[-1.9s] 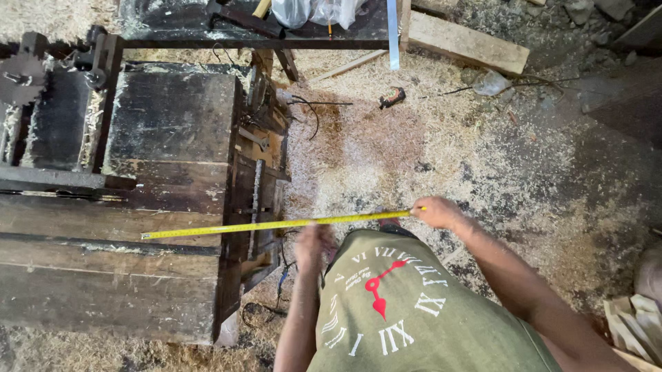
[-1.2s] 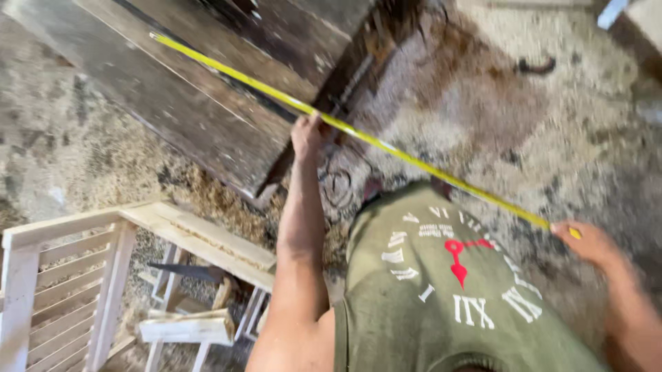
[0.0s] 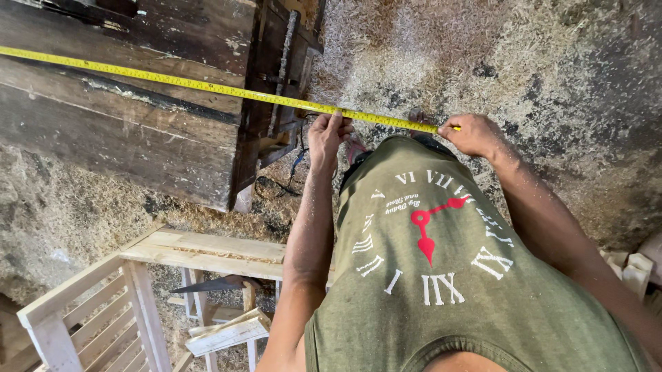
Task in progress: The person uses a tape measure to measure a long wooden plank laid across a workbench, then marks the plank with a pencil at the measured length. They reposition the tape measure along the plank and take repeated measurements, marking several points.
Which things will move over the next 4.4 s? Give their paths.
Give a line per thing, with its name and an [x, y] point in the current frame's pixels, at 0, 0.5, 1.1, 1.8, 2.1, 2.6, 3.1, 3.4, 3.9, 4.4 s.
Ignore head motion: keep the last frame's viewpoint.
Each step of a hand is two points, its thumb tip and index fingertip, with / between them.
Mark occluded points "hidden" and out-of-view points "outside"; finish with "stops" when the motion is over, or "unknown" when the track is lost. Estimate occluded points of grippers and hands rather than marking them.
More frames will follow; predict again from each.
yellow tape measure: [238, 92] [271, 84] [281, 85] [282, 81] [284, 78] [300, 81] [294, 84] stops
left hand: [336, 108]/[343, 114] [354, 114]/[342, 106] [263, 125]/[239, 118] [252, 136]/[194, 116] stops
right hand: [438, 133]/[443, 131] [426, 121]/[431, 119] [416, 119]/[423, 119] [407, 119]/[414, 117] [408, 121]/[415, 118] [409, 120]/[418, 119] [405, 125]/[414, 123] [403, 127]/[412, 126] [403, 125]/[412, 125] [403, 124]/[413, 120]

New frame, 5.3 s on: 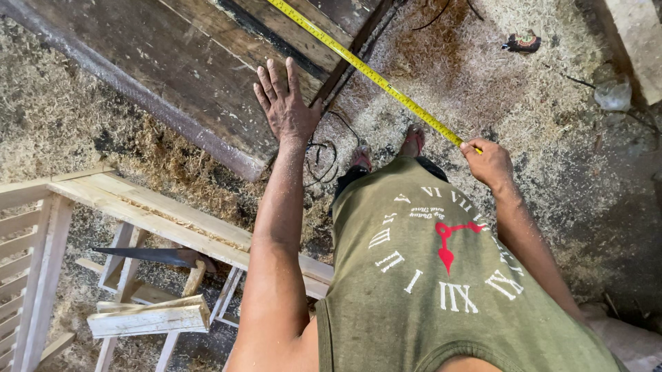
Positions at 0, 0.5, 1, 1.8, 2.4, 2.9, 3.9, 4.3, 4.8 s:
yellow tape measure: [369, 72] [369, 72] [365, 70] [356, 64] [354, 63] [345, 55] [286, 18] outside outside
left hand: [322, 99]/[286, 53] [322, 99]/[287, 51] [323, 98]/[288, 52] [322, 99]/[286, 52] [322, 100]/[287, 54] [324, 104]/[298, 55] [330, 83]/[308, 20] [326, 77]/[297, 12] [313, 65]/[287, 1]
right hand: [461, 146]/[464, 149] [459, 144]/[463, 147] [458, 143]/[462, 145] [446, 136]/[450, 141] [440, 131]/[445, 133] [438, 127]/[442, 130] [418, 115]/[421, 117] [408, 117]/[411, 119] [373, 86]/[375, 89]

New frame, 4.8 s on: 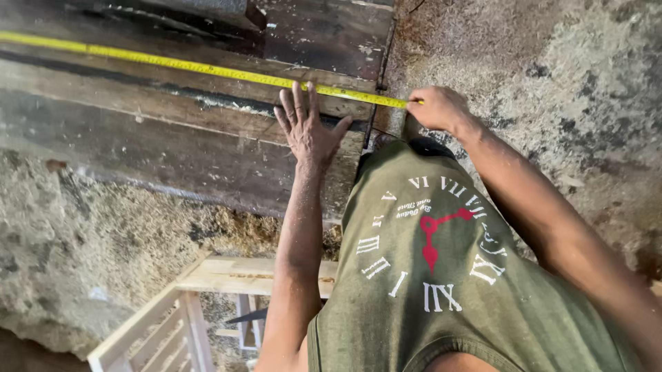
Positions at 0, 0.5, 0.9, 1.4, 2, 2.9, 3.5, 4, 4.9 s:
yellow tape measure: [212, 70] [198, 71] [231, 75] [255, 76] [247, 75] [269, 78] [260, 77] [275, 78] [281, 79]
left hand: [349, 120]/[307, 81] [344, 115]/[301, 80] [345, 113]/[299, 81] [345, 113]/[300, 81] [345, 113]/[299, 79] [343, 110]/[286, 83] [343, 110]/[288, 84] [342, 110]/[301, 80] [343, 111]/[302, 79]
right hand: [409, 108]/[410, 108] [388, 99]/[388, 98] [384, 98]/[383, 92] [385, 98]/[385, 94] stops

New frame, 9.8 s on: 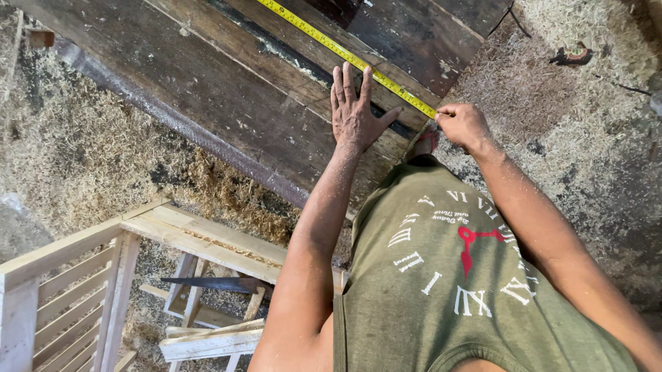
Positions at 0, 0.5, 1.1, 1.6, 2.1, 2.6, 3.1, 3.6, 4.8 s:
yellow tape measure: [350, 57] [342, 52] [340, 52] [342, 54] [344, 54] [334, 49] [337, 51] [350, 57] [348, 54]
left hand: [398, 111]/[367, 64] [397, 110]/[367, 64] [398, 110]/[367, 64] [397, 113]/[366, 64] [346, 68]/[321, 38] [338, 69]/[319, 40] [412, 136]/[409, 101] [360, 70]/[342, 38] outside

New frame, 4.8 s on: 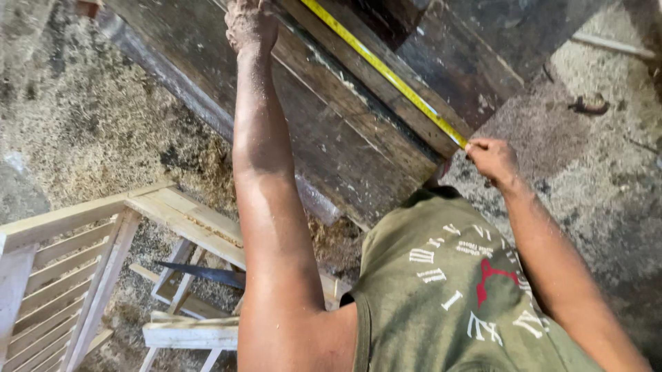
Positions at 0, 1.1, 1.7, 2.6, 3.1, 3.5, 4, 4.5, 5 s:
left hand: outside [281, 21]/outside [285, 24]/outside [302, 38]/[270, 20] [311, 45]/[277, 24] stops

